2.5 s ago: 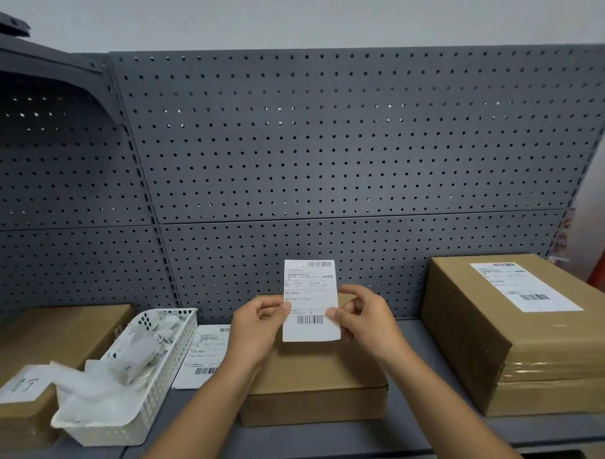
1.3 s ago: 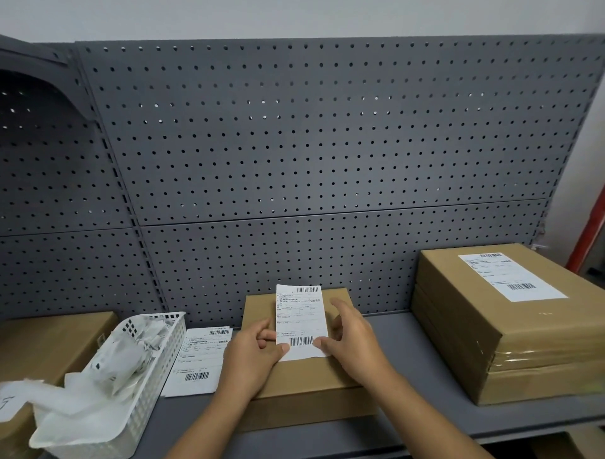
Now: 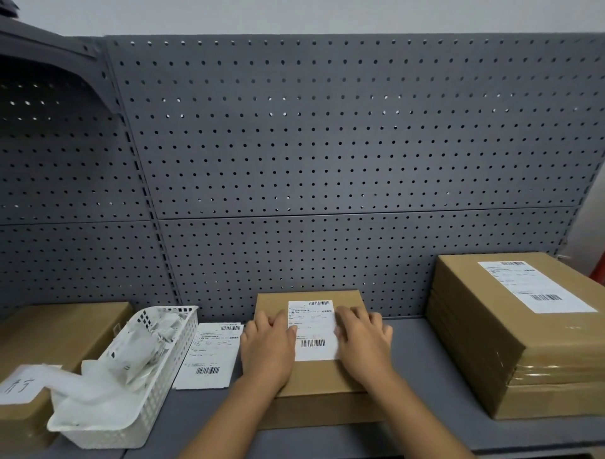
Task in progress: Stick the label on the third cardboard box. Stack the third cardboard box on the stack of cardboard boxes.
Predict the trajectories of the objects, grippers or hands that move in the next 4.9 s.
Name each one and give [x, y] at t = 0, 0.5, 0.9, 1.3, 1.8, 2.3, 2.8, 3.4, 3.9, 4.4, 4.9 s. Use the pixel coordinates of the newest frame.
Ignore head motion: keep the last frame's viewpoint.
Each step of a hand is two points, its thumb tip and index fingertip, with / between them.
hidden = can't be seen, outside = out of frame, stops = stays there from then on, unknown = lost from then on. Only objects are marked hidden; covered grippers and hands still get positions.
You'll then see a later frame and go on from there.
white printed shipping label: [313, 330] [312, 332] [312, 332] [314, 332] [314, 332] [348, 294] [526, 216] [565, 246] [560, 246] stops
flat brown cardboard box: [316, 364] [316, 364] [316, 364] [316, 364] [317, 362] [351, 331] [537, 259] [575, 281] [592, 286] [546, 279] [546, 279]
left hand: [292, 323]/[285, 308] [293, 303]/[275, 297] [308, 292]/[274, 297] [286, 293]/[274, 294] [268, 360]/[269, 351] [297, 327]/[300, 316] [485, 248]/[460, 244] [522, 258]/[473, 262] [536, 247]/[490, 236] [334, 294]/[314, 253] [108, 370]/[97, 348]
right hand: [338, 323]/[338, 309] [327, 303]/[336, 292] [318, 289]/[342, 288] [346, 292]/[353, 291] [372, 358]/[373, 345] [428, 320]/[412, 311] outside outside outside [441, 265]/[438, 263] [230, 329]/[234, 324]

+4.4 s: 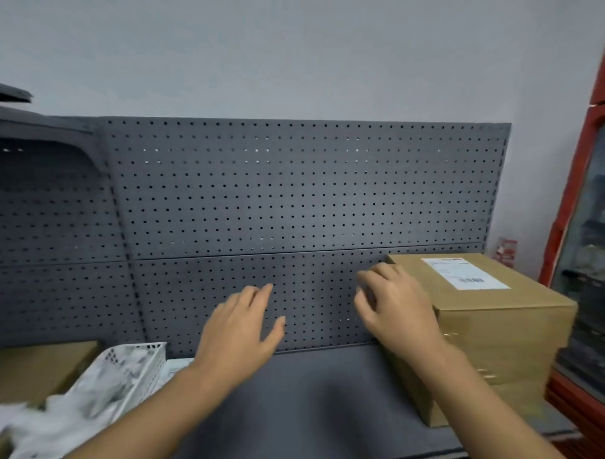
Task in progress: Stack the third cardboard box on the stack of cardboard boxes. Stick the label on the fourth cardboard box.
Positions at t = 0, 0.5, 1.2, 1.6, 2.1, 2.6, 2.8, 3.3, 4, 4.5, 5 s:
cardboard box with handwritten note: [40, 374] [40, 374] [40, 374] [40, 374] outside outside outside [155, 328] [260, 366] [244, 370] [244, 370]
white printed shipping label: [176, 369] [176, 369] [176, 369] [176, 369] [176, 369] [176, 369] [176, 369] [176, 369] [176, 369] [176, 369] [182, 384]
left hand: [283, 314]/[270, 282] [85, 391]/[74, 374] outside outside outside outside outside [173, 338]/[157, 353] [259, 388]/[231, 395] [192, 405]/[192, 384] [180, 397]/[187, 399]
right hand: [363, 288]/[365, 287] [198, 352]/[202, 348] [32, 401]/[47, 391] outside outside/[38, 385] outside outside/[38, 308] [251, 357]/[273, 317] [326, 407]/[334, 370] [299, 377]/[293, 368] [290, 378]/[278, 378]

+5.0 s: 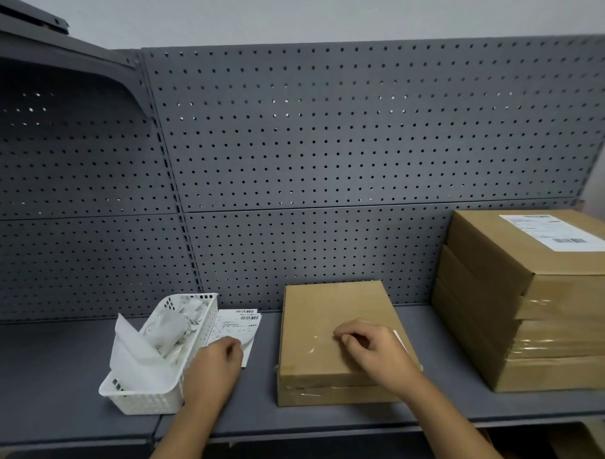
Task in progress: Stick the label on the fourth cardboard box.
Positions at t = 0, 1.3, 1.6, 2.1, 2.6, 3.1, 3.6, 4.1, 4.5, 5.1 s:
white printed shipping label: [234, 334] [323, 303] [328, 303] [321, 301] [322, 301] [322, 300] [320, 301] [318, 306] [319, 307] [331, 325]
left hand: [236, 347]/[242, 349] [339, 335]/[340, 317] [340, 334]/[345, 317] [341, 334]/[346, 317] [341, 334]/[344, 317] [339, 333]/[344, 317] [341, 336]/[344, 320] [341, 339]/[343, 323] [337, 336]/[339, 331] [315, 320]/[323, 322]
right hand: [346, 337]/[334, 335] [352, 335]/[337, 313] [353, 337]/[340, 334] [350, 337]/[341, 329] [351, 336]/[340, 328] [352, 332]/[341, 330] [344, 332]/[340, 331] [343, 331]/[334, 338] [341, 327]/[335, 334] [364, 323]/[360, 332]

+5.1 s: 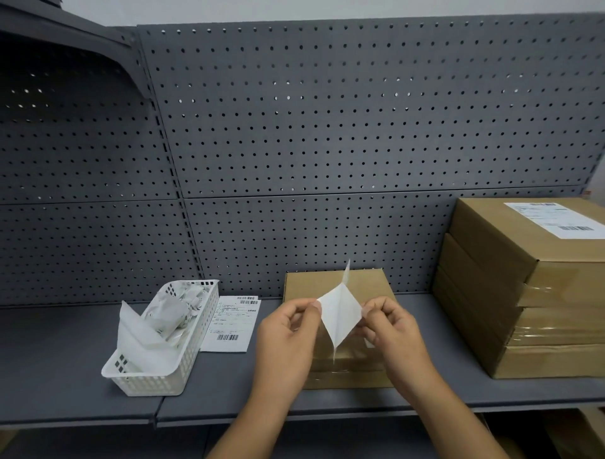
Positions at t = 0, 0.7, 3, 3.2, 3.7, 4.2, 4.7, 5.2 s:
white printed shipping label: [331, 310] [319, 307] [237, 237] [250, 231] [356, 265] [371, 271] [354, 278] [346, 280]
translucent white label backing paper: [350, 310] [350, 311] [156, 321] stops
left hand: [315, 305]/[323, 307] [294, 299]/[304, 299] [209, 224]/[221, 223] [235, 219]/[247, 221] [369, 304]/[373, 292] [330, 280]/[328, 270] [329, 286]/[327, 281] [328, 286]/[323, 277]
right hand: [364, 309]/[361, 318] [361, 310]/[370, 322] [234, 355]/[207, 361] [340, 297]/[325, 305] [382, 249]/[351, 267] [391, 270]/[374, 266] [373, 279]/[358, 273] [367, 289]/[368, 276]

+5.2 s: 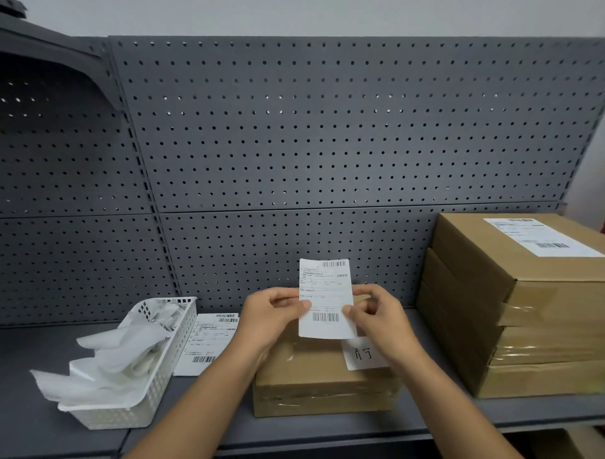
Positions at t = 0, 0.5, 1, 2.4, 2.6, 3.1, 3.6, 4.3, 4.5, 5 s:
white printed shipping label: [326, 298] [322, 313] [320, 316] [321, 315] [320, 316] [322, 315] [322, 323] stops
left hand: [307, 305]/[303, 296] [308, 328]/[301, 312] [303, 337]/[300, 320] [299, 330]/[299, 317] [299, 328]/[304, 318] [300, 328]/[295, 307] [303, 327]/[302, 317] [308, 308]/[285, 310] [313, 314]/[286, 313] [305, 298]/[290, 298]
right hand: [348, 307]/[349, 294] [340, 326]/[341, 298] [337, 332]/[338, 297] [336, 335]/[337, 303] [331, 342]/[335, 303] [329, 342]/[340, 293] [346, 325]/[348, 310] [334, 309]/[347, 308] [324, 313]/[344, 309] [335, 293]/[346, 301]

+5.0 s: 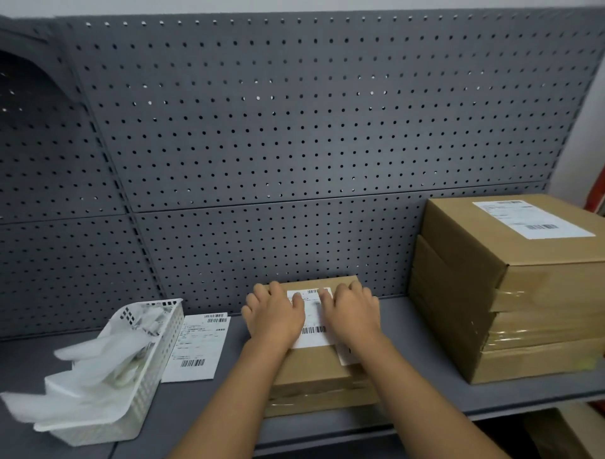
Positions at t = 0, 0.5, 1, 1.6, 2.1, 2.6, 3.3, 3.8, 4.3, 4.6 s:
cardboard box with handwritten note: [314, 348] [314, 348] [314, 348] [314, 348] [314, 348] [314, 348] [314, 348] [314, 348] [312, 343] [309, 319]
white printed shipping label: [311, 317] [312, 319] [311, 322] [313, 322] [311, 322] [311, 321] [311, 316] [310, 320] [310, 320] [304, 292]
left hand: [295, 294]/[279, 295] [288, 293]/[274, 294] [296, 286]/[274, 287] [288, 279]/[268, 284] [305, 287]/[270, 288] [309, 309]/[309, 291] [310, 346]/[308, 320] [270, 342]/[244, 325] [257, 362]/[250, 348] [243, 345]/[254, 334]
right hand: [326, 288]/[338, 295] [330, 290]/[339, 290] [317, 281]/[330, 281] [325, 279]/[343, 277] [314, 284]/[343, 278] [316, 311]/[308, 294] [319, 345]/[315, 339] [368, 322]/[370, 313] [377, 349]/[362, 355] [383, 320]/[369, 320]

